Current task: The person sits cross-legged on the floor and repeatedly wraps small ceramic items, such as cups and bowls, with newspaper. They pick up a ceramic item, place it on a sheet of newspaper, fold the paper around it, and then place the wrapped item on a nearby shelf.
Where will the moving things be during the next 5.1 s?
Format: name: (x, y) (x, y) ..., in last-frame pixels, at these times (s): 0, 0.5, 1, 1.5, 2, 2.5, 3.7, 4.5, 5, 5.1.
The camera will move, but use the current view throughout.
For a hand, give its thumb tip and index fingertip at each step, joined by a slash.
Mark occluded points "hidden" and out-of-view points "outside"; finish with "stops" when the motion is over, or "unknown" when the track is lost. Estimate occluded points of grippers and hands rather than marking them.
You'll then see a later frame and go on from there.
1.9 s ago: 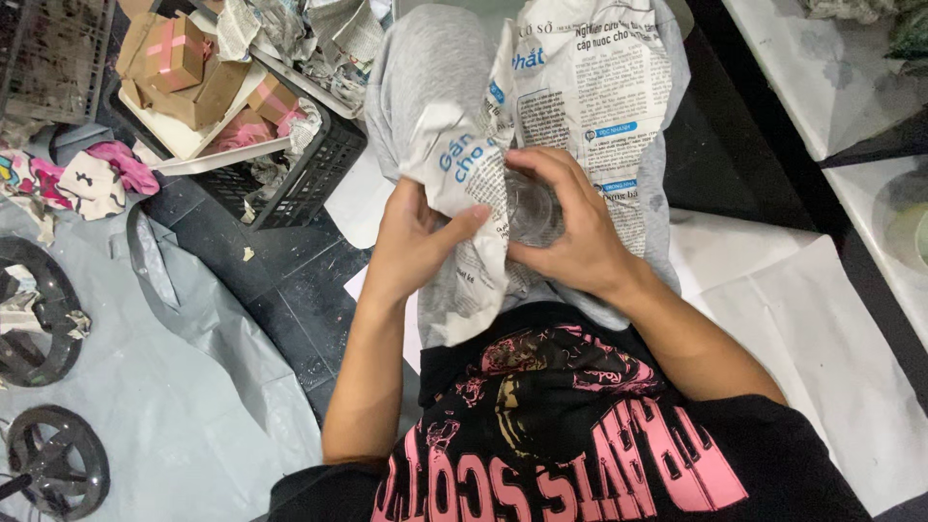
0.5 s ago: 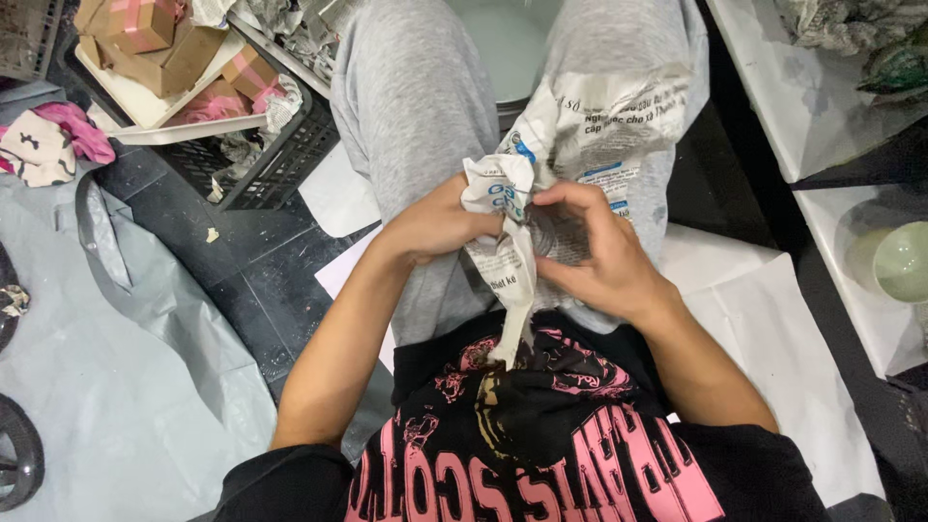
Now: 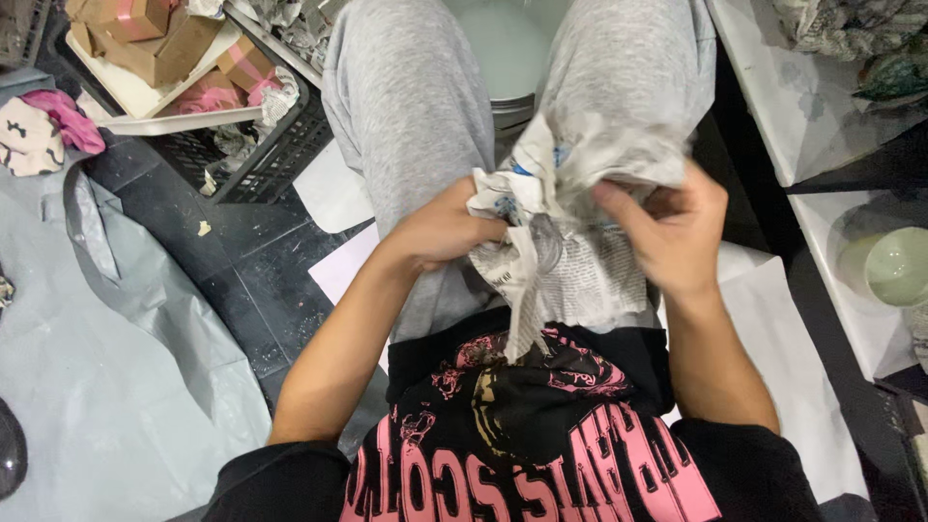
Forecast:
small clear glass cup: (542, 241) (536, 252) (529, 263) (523, 274) hidden hidden hidden hidden hidden hidden
newspaper sheet with black text and blue labels: (573, 218) (512, 255) (529, 272) (550, 283) (558, 228) (577, 215) (580, 247) (592, 295) (692, 347) (733, 353)
left hand: (511, 234)/(534, 208) (512, 259)/(538, 215) (494, 250)/(544, 222) (505, 221)/(535, 190) (525, 209)/(536, 165) (551, 246)/(541, 174) (561, 243)/(589, 187) (586, 265)/(565, 270) (735, 306)/(716, 303) (767, 307)/(761, 292)
right hand: (590, 193)/(614, 141) (521, 301)/(511, 249) (525, 330)/(537, 257) (608, 254)/(606, 200) (513, 240)/(537, 184) (591, 206)/(583, 171) (558, 276)/(580, 264) (642, 241)/(610, 245) (755, 314)/(712, 331) (798, 326)/(745, 339)

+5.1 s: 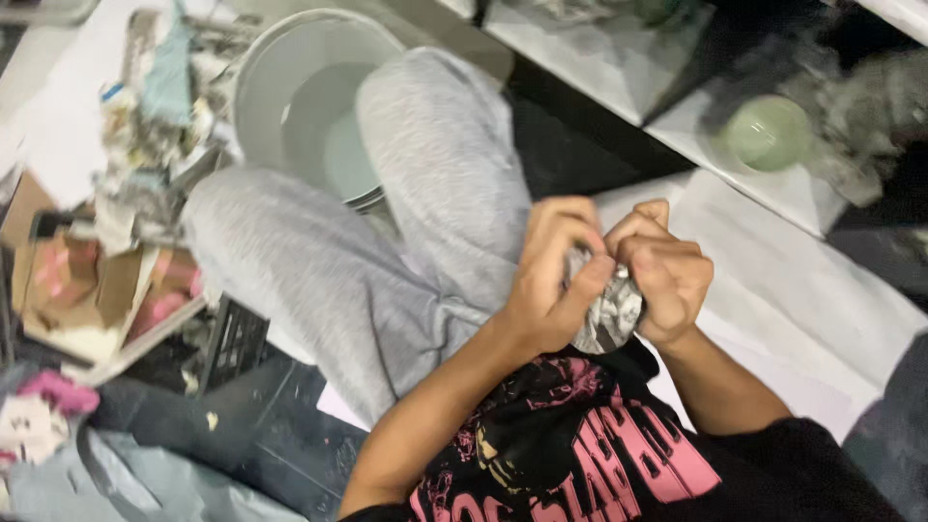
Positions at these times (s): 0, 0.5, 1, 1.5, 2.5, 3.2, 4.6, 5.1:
newspaper sheet with black text and blue labels: (609, 307) (643, 279) (648, 270) (637, 286) (842, 180) (851, 171) hidden hidden
green newspaper sheet with red headline and photos: hidden hidden hidden hidden hidden hidden (272, 264) (173, 238)
left hand: (601, 258)/(594, 247) (642, 250)/(641, 244) (645, 205)/(620, 241) (648, 209)/(636, 245) (722, 187)/(725, 155) (688, 224)/(704, 192) (317, 255)/(319, 243) (213, 231)/(152, 241)
right hand: (636, 257)/(625, 285) (694, 221)/(654, 260) (701, 253)/(669, 225) (653, 247)/(643, 252) (787, 201)/(810, 208) (796, 194)/(869, 178) (306, 246)/(296, 252) (190, 216)/(174, 209)

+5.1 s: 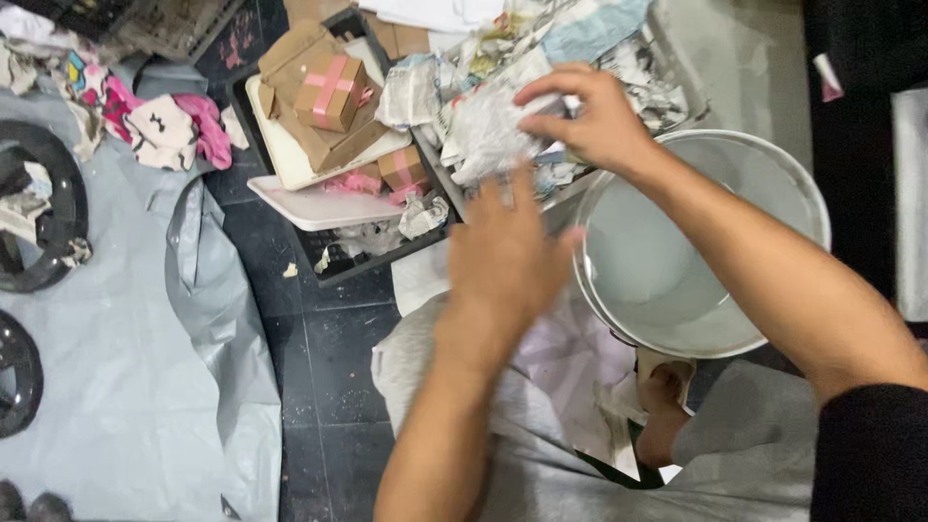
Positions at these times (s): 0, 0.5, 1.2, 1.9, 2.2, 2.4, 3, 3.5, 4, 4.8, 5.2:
green newspaper sheet with red headline and photos: (496, 128) (689, 224) (906, 362) (685, 331) (460, 332) (315, 329) (309, 256) (319, 257) (421, 335) outside outside
newspaper sheet with blue strip and yellow photo: hidden hidden hidden hidden hidden hidden (501, 151) (512, 171) (604, 296) outside outside
left hand: (577, 235)/(515, 166) (592, 215)/(606, 196) (865, 318)/(861, 278) unknown
right hand: (533, 129)/(528, 106) (732, 148)/(765, 112) (768, 392)/outside (811, 275)/(768, 269) unknown

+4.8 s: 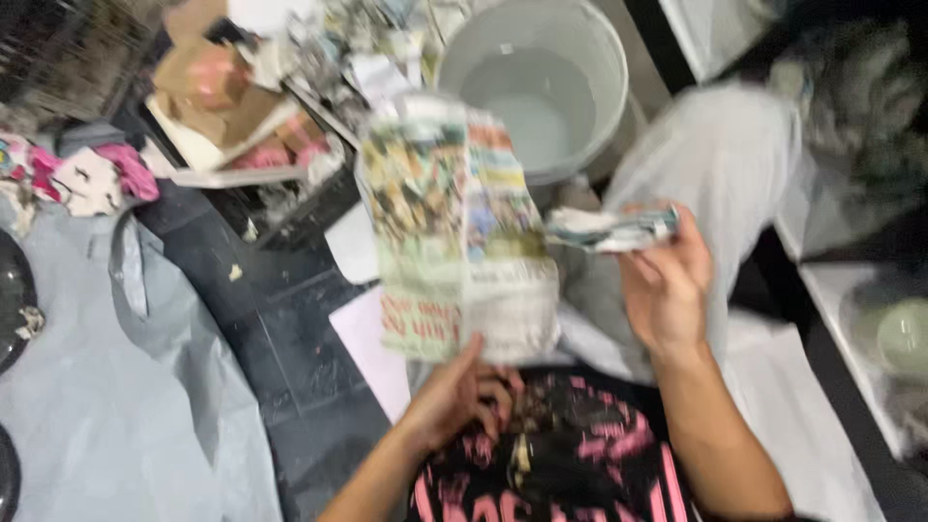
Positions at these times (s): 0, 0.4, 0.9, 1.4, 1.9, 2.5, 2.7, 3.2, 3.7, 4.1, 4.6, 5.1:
green newspaper sheet with red headline and photos: (457, 232) (473, 207) (473, 207) (473, 207) (473, 207) (473, 207) (473, 207) (466, 204) (517, 183) (500, 204) (500, 181) (495, 173)
newspaper sheet with blue strip and yellow photo: (612, 229) (599, 241) (631, 260) (608, 266) (628, 250) (664, 278) (650, 275) (677, 224) (746, 178) (664, 187) (656, 231) (622, 216)
left hand: (475, 328)/(504, 348) (534, 324)/(531, 285) (598, 279)/(602, 264) (615, 281)/(614, 232) (594, 272)/(601, 241) (568, 248)/(578, 233) (541, 256)/(557, 228) (444, 208)/(402, 163) (481, 167)/(495, 139) (507, 185)/(437, 128) (677, 217)/(696, 143) (686, 224)/(703, 143)
right hand: (646, 229)/(655, 197) (636, 253)/(640, 205) (660, 276)/(677, 237) (661, 289)/(686, 254) (680, 306)/(690, 276) (757, 274)/(775, 262) (762, 274)/(782, 255) (794, 251)/(805, 215) (780, 244)/(800, 209) (691, 261)/(710, 235) (647, 301)/(673, 268) (674, 319)/(649, 335)

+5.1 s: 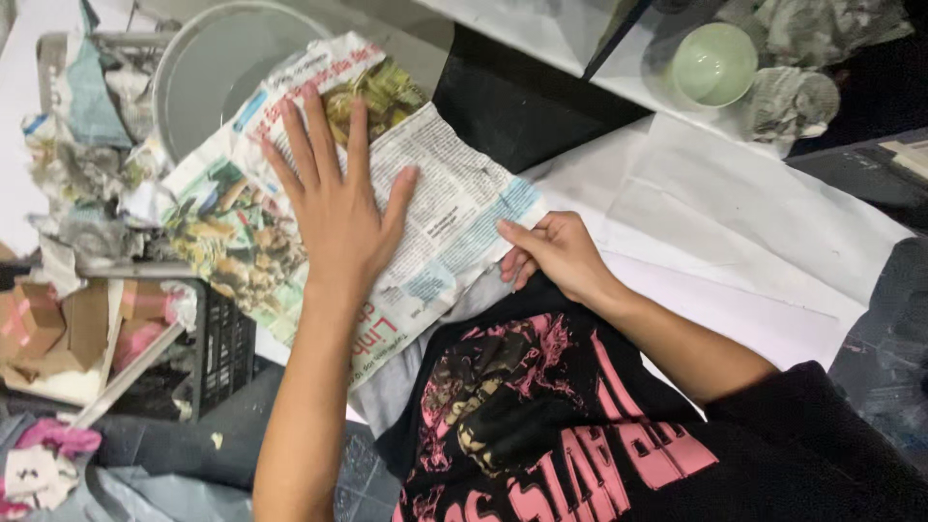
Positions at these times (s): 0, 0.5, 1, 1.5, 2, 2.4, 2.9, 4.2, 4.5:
green newspaper sheet with red headline and photos: (261, 254) (261, 254) (261, 254) (261, 254) (261, 254) (261, 254) (261, 254) (245, 277) (232, 282)
newspaper sheet with blue strip and yellow photo: (406, 181) (399, 178) (323, 166) stops
white ceramic mug with blue drawing: hidden hidden hidden hidden outside (308, 243) (309, 249) (329, 273) (336, 278)
left hand: (412, 164)/(355, 99) (426, 182)/(366, 110) (448, 209)/(393, 129) (451, 253)/(409, 208) (458, 273)/(407, 233) (457, 294)/(401, 250) (409, 324)/(393, 286) (389, 334)/(380, 315) (373, 321)/(367, 310)
right hand: (504, 224)/(507, 248) (525, 208)/(521, 223) outside unknown

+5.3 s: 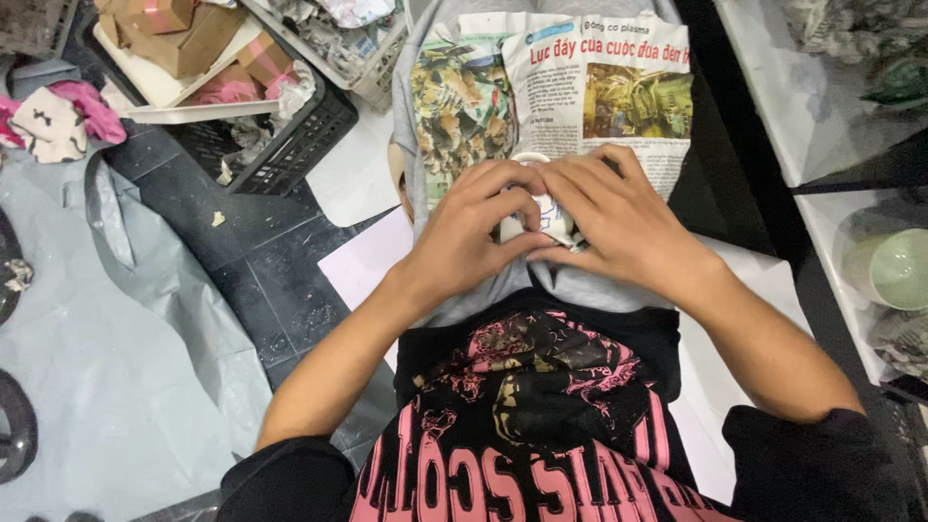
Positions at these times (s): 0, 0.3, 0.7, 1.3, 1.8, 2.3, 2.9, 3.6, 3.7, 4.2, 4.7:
green newspaper sheet with red headline and photos: (464, 130) (463, 143) (449, 184) (440, 175) (444, 217) (468, 214) (562, 224) (602, 222) (600, 219) (604, 222) (627, 236)
newspaper sheet with blue strip and yellow photo: (602, 123) (603, 114) (595, 138) (639, 193) (607, 135) (564, 144) (623, 199) (641, 213) (637, 205) (628, 196) (633, 221)
white ceramic mug with blue drawing: (539, 210) (537, 198) (523, 232) (523, 204) (516, 209) (519, 225) (575, 221) hidden hidden hidden hidden
left hand: (545, 248)/(529, 226) (544, 329)/(539, 309) (536, 272)/(534, 223) (520, 268)/(563, 250) (534, 254)/(540, 223) (534, 278)/(509, 194) (599, 258)/(554, 155) (598, 265)/(628, 211) (603, 261)/(626, 205) (626, 223)/(624, 172) (615, 221)/(653, 203)
right hand: (535, 264)/(539, 166) (539, 259)/(536, 159) (540, 292)/(525, 187) (596, 242)/(597, 177) (554, 214)/(536, 212) (555, 191)/(531, 185) (575, 263)/(603, 147) (621, 212)/(631, 209) (636, 232)/(627, 219) (649, 211)/(642, 140) (657, 253)/(728, 142)

